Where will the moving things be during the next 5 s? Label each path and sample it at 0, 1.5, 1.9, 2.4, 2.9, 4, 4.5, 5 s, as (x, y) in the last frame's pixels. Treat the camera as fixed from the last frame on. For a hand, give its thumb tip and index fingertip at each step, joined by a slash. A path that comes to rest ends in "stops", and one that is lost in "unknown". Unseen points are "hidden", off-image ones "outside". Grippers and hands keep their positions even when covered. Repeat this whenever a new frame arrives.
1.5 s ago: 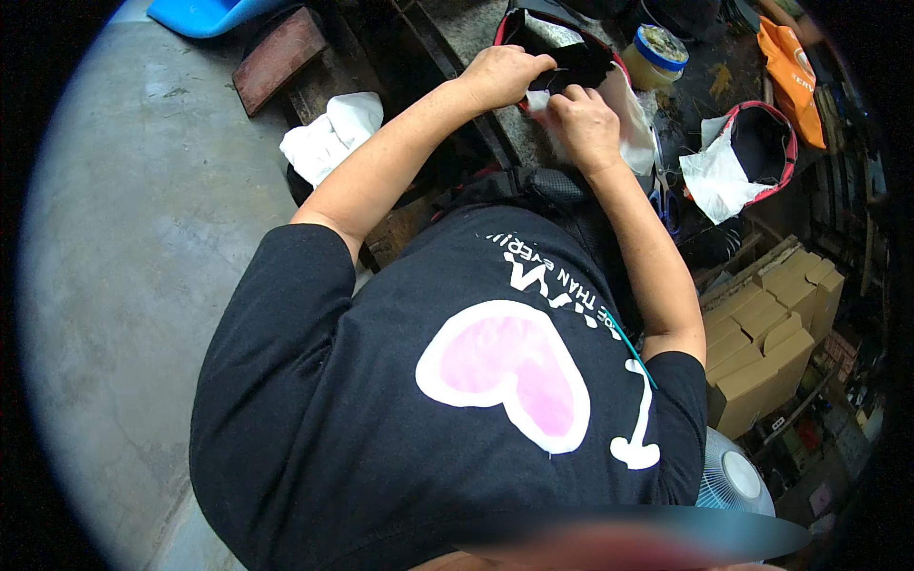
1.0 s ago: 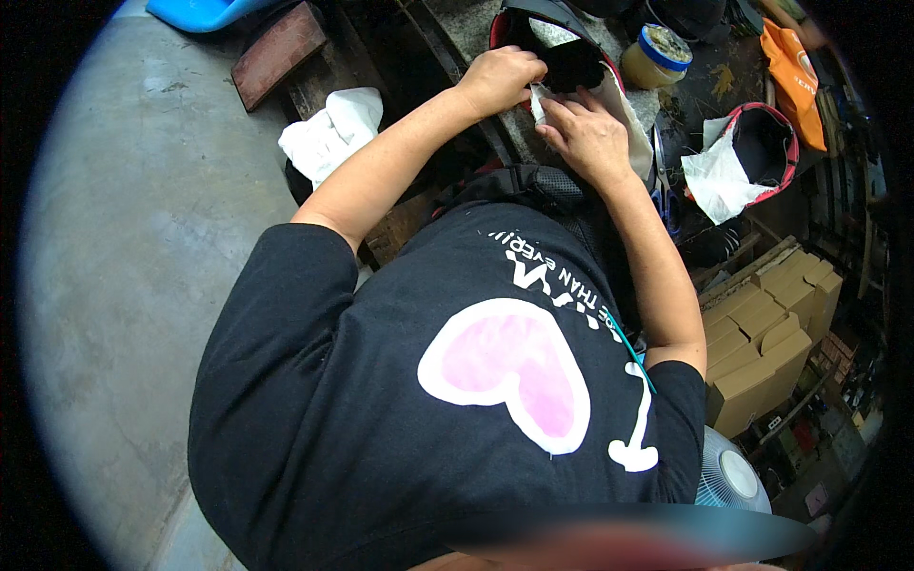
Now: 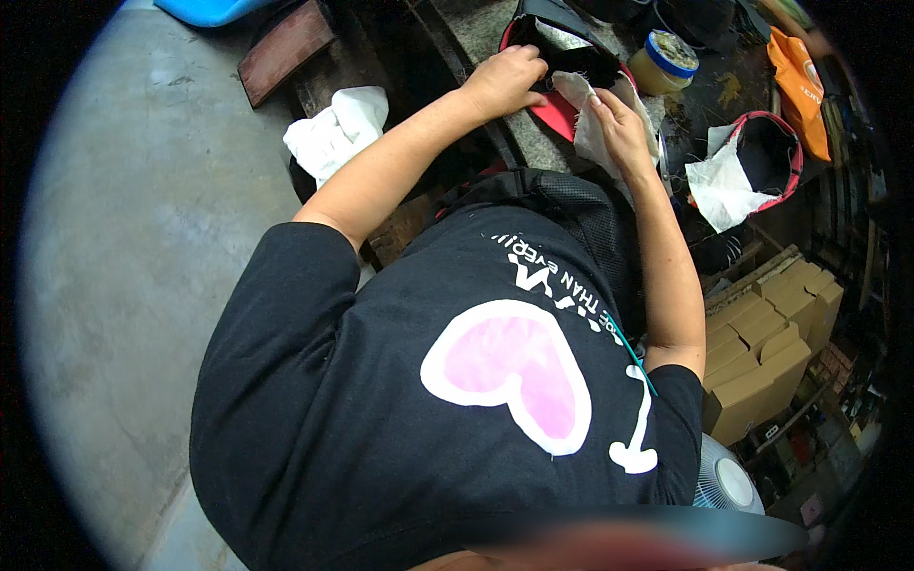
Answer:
blue-handled scissors: (668, 197) (668, 197) (668, 197) (663, 201) (690, 226) (673, 210) (660, 217) hidden
left hand: (541, 91)/(538, 74) (540, 77)/(564, 60) (547, 92)/(568, 78) (548, 78)/(565, 70) (562, 77)/(568, 70) (575, 62)/(584, 55) (562, 99)/(581, 79) (562, 103)/(583, 85)
right hand: (590, 98)/(587, 93) (552, 116)/(570, 100) (573, 102)/(575, 98) (662, 185)/(670, 187) (699, 258)/(700, 239) (674, 234)/(690, 223) (672, 182)/(678, 170) (614, 103)/(608, 80)

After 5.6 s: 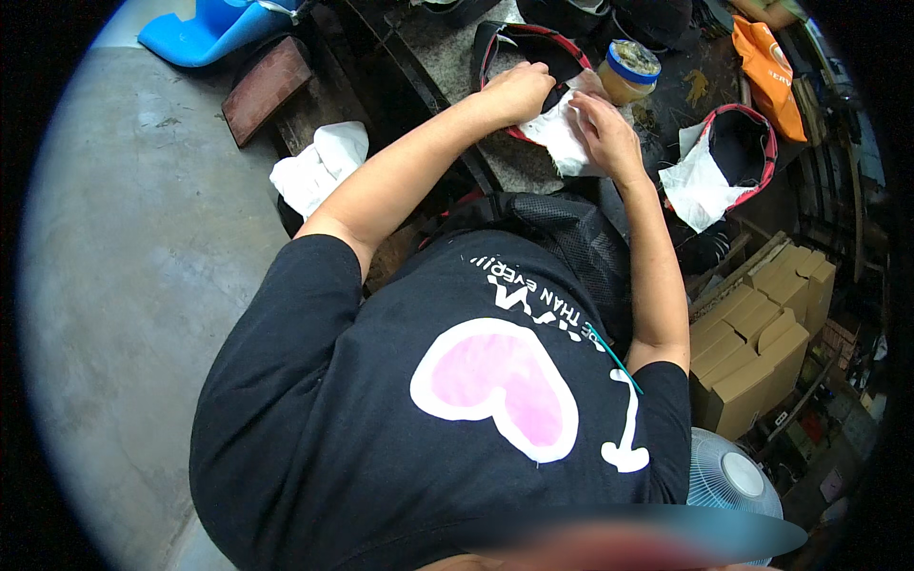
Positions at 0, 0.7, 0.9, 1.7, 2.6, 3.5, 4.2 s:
left hand: (539, 90)/(550, 82) (540, 85)/(559, 82) (550, 92)/(563, 70) (540, 110)/(559, 74) (555, 101)/(555, 72) (558, 86)/(556, 78) (549, 86)/(546, 80)
right hand: (582, 115)/(574, 97) (577, 114)/(571, 94) (579, 111)/(576, 91) (573, 103)/(590, 97) (575, 92)/(585, 90) (566, 118)/(564, 107) (566, 113)/(566, 102)

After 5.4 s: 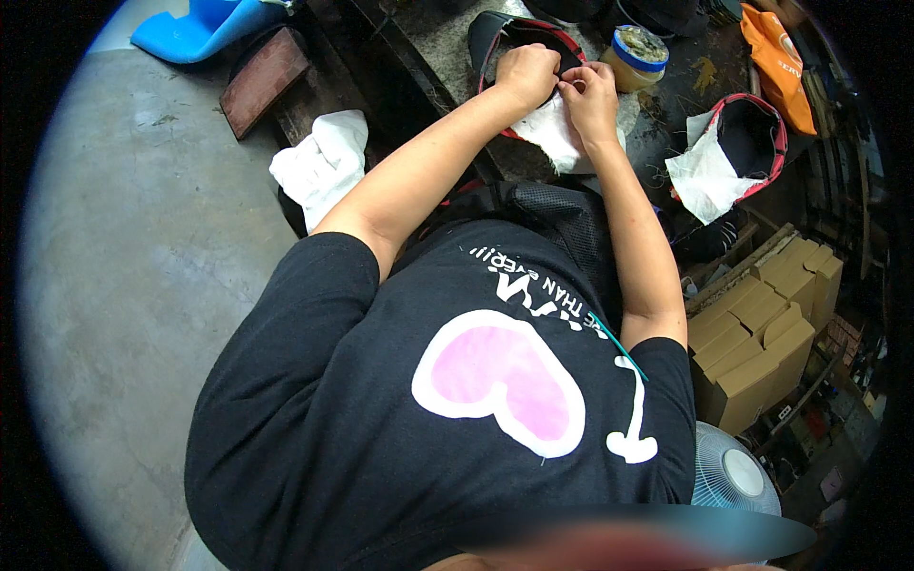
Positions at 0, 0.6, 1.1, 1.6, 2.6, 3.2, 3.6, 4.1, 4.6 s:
left hand: (554, 75)/(552, 69) (553, 72)/(547, 70) (544, 79)/(544, 72) (545, 92)/(555, 84) (565, 89)/(577, 79) (587, 87)/(605, 44) (591, 90)/(620, 45) (584, 84)/(598, 36) (593, 87)/(614, 39)
right hand: (560, 81)/(566, 76) (563, 79)/(567, 76) (561, 77)/(583, 67) (574, 79)/(584, 67) (594, 104)/(589, 83) (670, 94)/(665, 72) (680, 96)/(673, 79) (618, 79)/(653, 57) (663, 88)/(661, 67)

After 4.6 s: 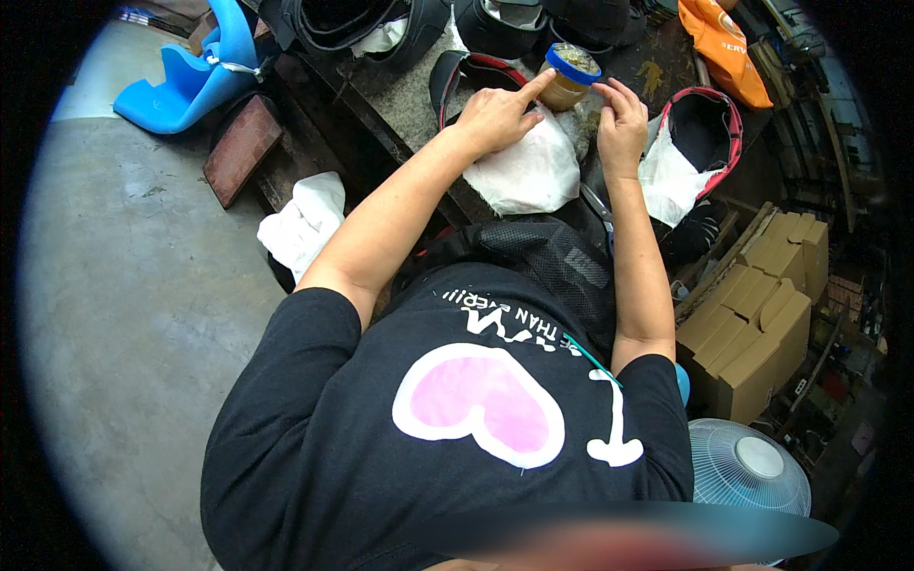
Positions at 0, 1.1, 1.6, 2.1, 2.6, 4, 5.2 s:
left hand: (540, 118)/(551, 67) (516, 102)/(547, 64) (519, 110)/(549, 61) (517, 103)/(547, 58) stops
right hand: (607, 103)/(601, 84) (595, 105)/(590, 93) (552, 127)/(542, 105) (550, 129)/(541, 102) (542, 131)/(531, 105) (521, 125)/(533, 94) (529, 138)/(537, 116)

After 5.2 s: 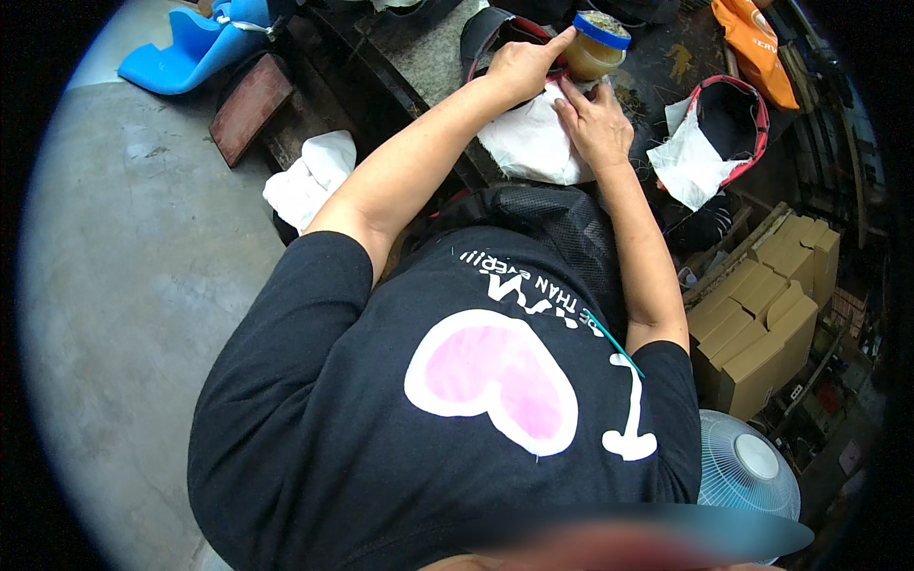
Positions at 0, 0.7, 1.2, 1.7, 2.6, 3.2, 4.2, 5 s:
black and red shoe upper with white lining: (531, 94) (522, 93) (509, 100) (525, 81) (531, 94) stops
left hand: (546, 68)/(575, 28) (530, 64)/(540, 21) (484, 104)/(499, 77) (594, 171)/(600, 149) (499, 105)/(517, 69) (506, 124)/(504, 111) (500, 112)/(491, 106) (500, 123)/(494, 106)
right hand: (554, 106)/(563, 85) (568, 89)/(583, 75) (566, 103)/(589, 80) (567, 96)/(592, 81) (534, 125)/(527, 111) (530, 125)/(533, 103) (536, 110)/(531, 106) (536, 127)/(534, 110)

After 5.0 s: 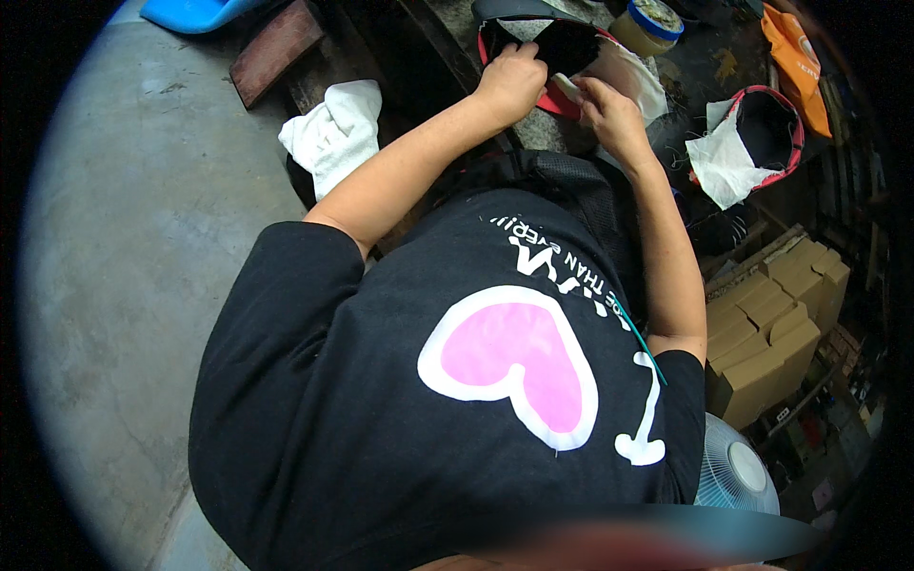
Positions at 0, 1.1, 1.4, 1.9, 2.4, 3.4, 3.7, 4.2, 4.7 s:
black and red shoe upper with white lining: (571, 63) (568, 66) (568, 66) (569, 66) (569, 64) (559, 67) (591, 46) (586, 49) (584, 51)
left hand: (542, 89)/(537, 72) (536, 76)/(534, 70) (539, 78)/(536, 70) (531, 87)/(543, 83) (533, 90)/(540, 85) (553, 90)/(562, 77) (622, 46)/(641, 26) (657, 23)/(658, 2) (554, 41)/(554, 33)
right hand: (578, 98)/(578, 82) (561, 90)/(563, 81) (559, 110)/(552, 93) (555, 121)/(543, 96) (554, 130)/(542, 100) (619, 113)/(611, 95) (696, 85)/(685, 63) (680, 63)/(664, 40) (682, 71)/(670, 53)

